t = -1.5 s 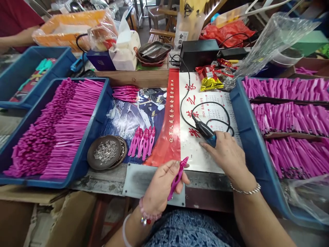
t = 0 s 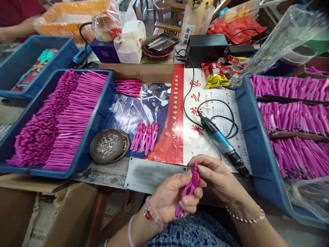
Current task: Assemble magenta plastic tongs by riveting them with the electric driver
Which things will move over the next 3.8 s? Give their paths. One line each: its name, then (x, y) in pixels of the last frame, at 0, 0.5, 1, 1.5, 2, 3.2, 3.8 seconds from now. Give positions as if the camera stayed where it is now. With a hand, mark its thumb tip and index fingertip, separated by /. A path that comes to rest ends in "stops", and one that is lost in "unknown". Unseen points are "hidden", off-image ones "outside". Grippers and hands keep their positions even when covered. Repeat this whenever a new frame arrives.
magenta plastic tongs: (188, 190) (194, 195) (191, 191) (193, 192) (188, 198) (181, 193) (178, 190)
left hand: (191, 172)/(203, 183) (197, 177)/(205, 187) (195, 176)/(200, 184) (198, 177)/(202, 188) (193, 178)/(196, 186) (183, 176)/(189, 183) (180, 174)/(186, 182)
right hand: (197, 167)/(191, 167) (206, 174)/(196, 171) (204, 158)/(209, 166) (200, 159)/(210, 170) (189, 169)/(199, 179) (211, 154)/(211, 154) (201, 147)/(202, 149)

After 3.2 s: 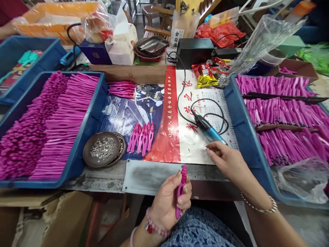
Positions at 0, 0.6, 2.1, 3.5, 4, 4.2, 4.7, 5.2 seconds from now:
magenta plastic tongs: (181, 190) (179, 188) (181, 190) (184, 191) (187, 198) (188, 200) (195, 205) (199, 207)
left hand: (182, 173)/(188, 180) (179, 172)/(185, 179) (183, 173)/(188, 179) (185, 175)/(188, 180) (189, 181)/(188, 187) (191, 183)/(190, 189) (196, 187)/(199, 194) (202, 187)/(205, 192)
right hand: (207, 150)/(206, 150) (197, 145)/(198, 146) (190, 153)/(193, 153) (194, 180)/(201, 183) (194, 186)/(194, 177) (195, 189)/(197, 175) (198, 192)/(199, 193) (220, 150)/(223, 140)

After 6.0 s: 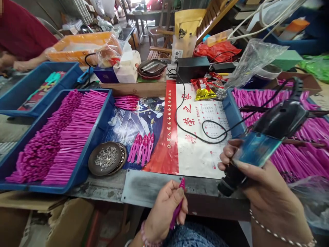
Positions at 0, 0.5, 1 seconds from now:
blue and black electric driver: (260, 145) (258, 148) (243, 158)
magenta plastic tongs: (178, 203) (175, 194) (175, 189)
left hand: (182, 185)/(181, 194) (179, 179)/(179, 187) (178, 175)/(178, 182)
right hand: (234, 157)/(231, 142) (225, 149)/(236, 132) (216, 146)/(229, 133)

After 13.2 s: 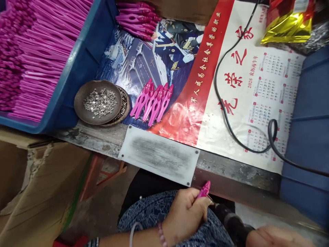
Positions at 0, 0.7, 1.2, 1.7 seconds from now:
blue and black electric driver: hidden hidden (265, 218) (292, 227)
magenta plastic tongs: (204, 192) (204, 191) (199, 229) (220, 217)
left hand: (209, 200)/(205, 214) (213, 198)/(205, 216) (220, 208)/(216, 226) (235, 205)/(236, 221)

